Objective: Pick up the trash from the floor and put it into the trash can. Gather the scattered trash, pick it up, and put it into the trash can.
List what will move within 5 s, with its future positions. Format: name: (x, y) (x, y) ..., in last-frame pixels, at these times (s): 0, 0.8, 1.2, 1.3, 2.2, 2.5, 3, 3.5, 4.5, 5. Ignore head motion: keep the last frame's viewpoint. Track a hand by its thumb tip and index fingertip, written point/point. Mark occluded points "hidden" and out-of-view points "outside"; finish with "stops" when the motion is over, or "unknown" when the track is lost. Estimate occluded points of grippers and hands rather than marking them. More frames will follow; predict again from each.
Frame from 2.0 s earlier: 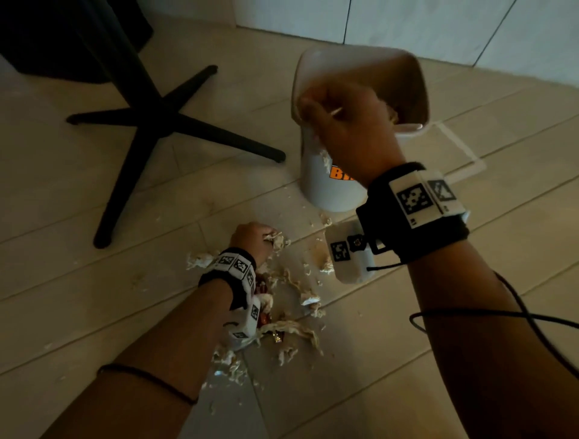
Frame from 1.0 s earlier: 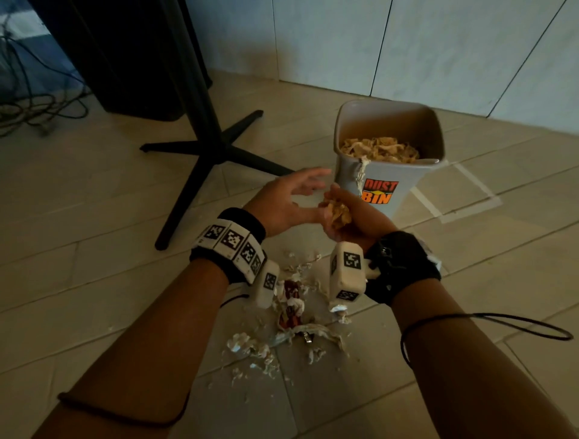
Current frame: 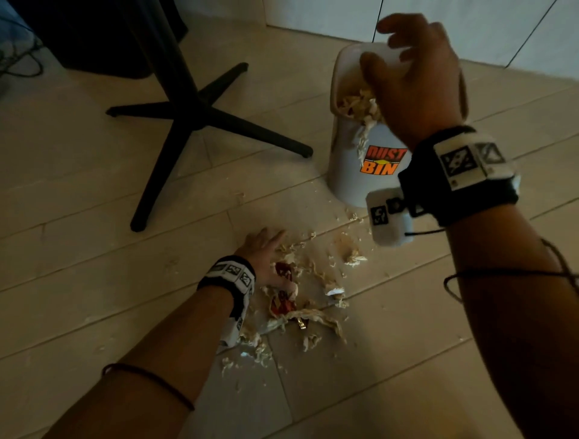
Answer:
dark red snack wrapper: (283, 290) (263, 278) (278, 219) (292, 225) (404, 115) (395, 104) (375, 125) stops
bunch of shredded paper strips: (300, 317) (300, 317) (300, 317) (300, 317) (300, 317) (300, 317) (300, 317) (300, 317) (300, 317) (267, 299)
left hand: (293, 290)/(285, 232) (259, 262)/(260, 258) (295, 217)/(293, 217) (302, 224)/(305, 209) (306, 205)/(311, 187) (263, 231)/(263, 220) (245, 212)/(238, 196) (312, 236)/(314, 214) (189, 272)/(178, 255) (263, 295)/(262, 277)
right hand: (369, 54)/(385, 28) (287, 229)/(297, 225) (281, 205)/(268, 218) (287, 207)/(275, 217) (392, 63)/(377, 70) (371, 71)/(387, 43) (285, 119)/(277, 118) (337, 227)/(335, 209) (327, 279)/(330, 272) (281, 290)/(288, 280)

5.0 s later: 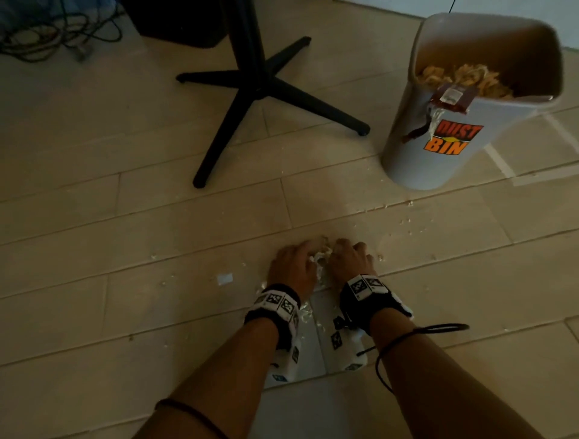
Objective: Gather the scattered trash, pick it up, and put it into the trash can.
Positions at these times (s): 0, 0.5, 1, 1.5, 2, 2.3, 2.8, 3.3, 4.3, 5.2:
bunch of shredded paper strips: (318, 257) (299, 273) (318, 267) (325, 267) (408, 125) (513, 15) (467, 77) stops
left hand: (311, 257)/(310, 241) (273, 271)/(266, 261) (317, 301)/(316, 252) (329, 280)/(324, 263) (418, 146)/(412, 117) (521, 34)/outside (483, 46)/(483, 21) (283, 252)/(272, 236) (313, 242)/(291, 219) (327, 231)/(324, 207)
right hand: (327, 256)/(333, 249) (315, 262)/(313, 251) (320, 259)/(321, 261) (344, 255)/(340, 256) (377, 252)/(372, 254) (378, 272)/(379, 255) (377, 271)/(378, 256) (345, 252)/(340, 236) (368, 231)/(374, 211) (356, 232)/(338, 217)

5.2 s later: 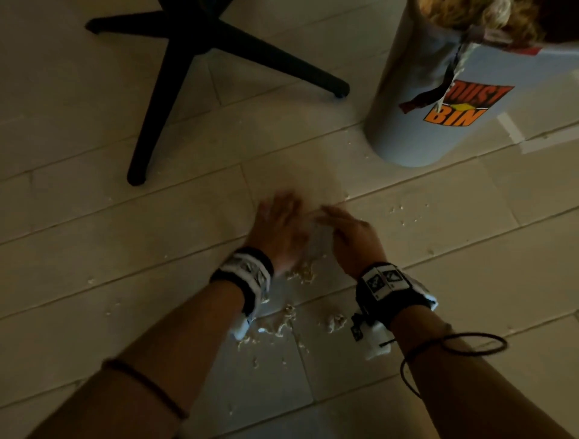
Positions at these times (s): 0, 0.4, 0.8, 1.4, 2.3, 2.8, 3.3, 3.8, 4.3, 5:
pile of small paper crumbs: (299, 303) (299, 303) (299, 303) (299, 303) (334, 324) (301, 299) stops
left hand: (304, 230)/(299, 198) (183, 242)/(152, 229) (241, 274)/(214, 267) (272, 252)/(249, 230) (342, 282)/(342, 250) (190, 332)/(153, 336) (193, 311)/(156, 303) (304, 287)/(289, 259) (135, 267)/(99, 275) (238, 211)/(216, 190)
right hand: (338, 230)/(316, 211) (381, 210)/(398, 189) (307, 268)/(310, 238) (366, 225)/(377, 198) (351, 268)/(351, 238) (372, 302)/(389, 275) (371, 275)/(387, 252) (304, 277)/(306, 251) (383, 230)/(405, 213) (330, 223)/(343, 198)

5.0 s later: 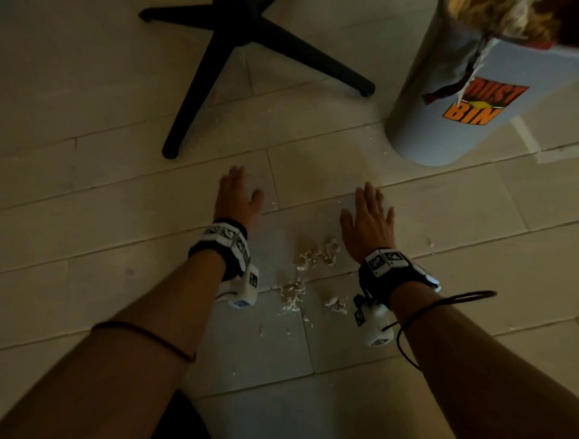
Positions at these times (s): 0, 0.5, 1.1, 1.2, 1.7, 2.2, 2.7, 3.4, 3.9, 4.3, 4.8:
left hand: (260, 192)/(242, 171) (248, 134)/(214, 122) (305, 125)/(287, 93) (325, 160)/(320, 123) (347, 119)/(335, 94) (353, 164)/(373, 148) (324, 193)/(345, 179) (297, 169)/(291, 138) (286, 101)/(273, 80) (342, 203)/(344, 173) (284, 137)/(269, 115)
right hand: (345, 210)/(359, 188) (341, 198)/(360, 178) (352, 193)/(361, 174) (352, 192)/(361, 175) (353, 196)/(361, 175) (357, 196)/(362, 174) (412, 216)/(427, 202) (394, 223)/(416, 208) (394, 224)/(413, 208) (396, 224)/(412, 207) (426, 250)/(443, 239)

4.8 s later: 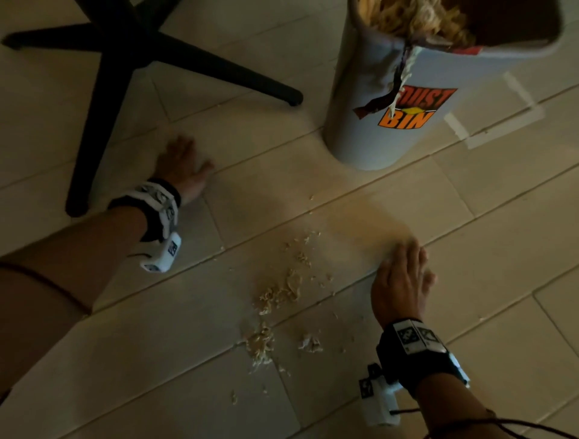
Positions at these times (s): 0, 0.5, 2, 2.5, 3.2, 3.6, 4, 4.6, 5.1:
pile of small paper crumbs: (280, 317) (280, 317) (280, 317) (280, 317) (286, 309) (286, 313) (286, 313) (286, 315) (292, 316)
left hand: (214, 165)/(192, 141) (298, 212)/(301, 184) (207, 397)/(165, 389) (232, 392)/(201, 358) (240, 303)/(244, 276) (273, 327)/(280, 294) (277, 316)/(279, 281) (278, 352)/(287, 304) (287, 325)/(295, 315)
right hand: (388, 259)/(402, 242) (344, 250)/(351, 225) (336, 327)/(350, 295) (344, 353)/(339, 316) (336, 291)/(334, 265) (305, 309)/(295, 289) (298, 309)/(294, 289) (289, 331)/(290, 307) (298, 319)/(300, 312)

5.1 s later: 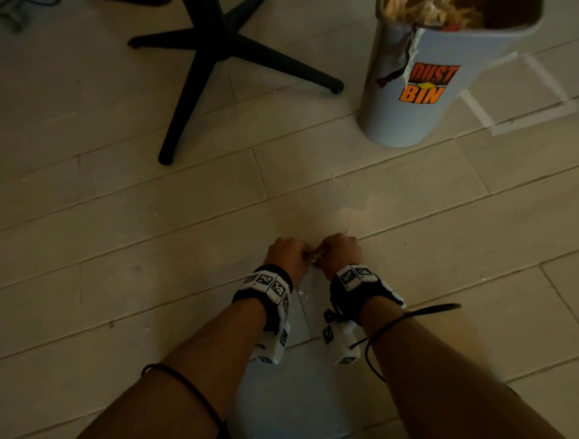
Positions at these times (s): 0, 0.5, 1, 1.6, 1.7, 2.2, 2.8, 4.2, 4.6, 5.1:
pile of small paper crumbs: (314, 256) (349, 153) outside hidden hidden hidden hidden hidden hidden hidden
left hand: (309, 257)/(316, 252) (347, 164)/(350, 151) outside (314, 136)/(327, 119) (299, 194)/(308, 180) (306, 293)/(319, 265) (284, 268)/(291, 266) (297, 279)/(306, 267) (312, 306)/(316, 279) (306, 294)/(310, 290)
right hand: (318, 254)/(320, 252) (363, 146)/(358, 151) outside (374, 101)/(355, 94) (352, 163)/(336, 157) (330, 292)/(320, 262) (333, 271)/(324, 262) (329, 291)/(326, 275) (318, 315)/(320, 299) (316, 314)/(319, 314)

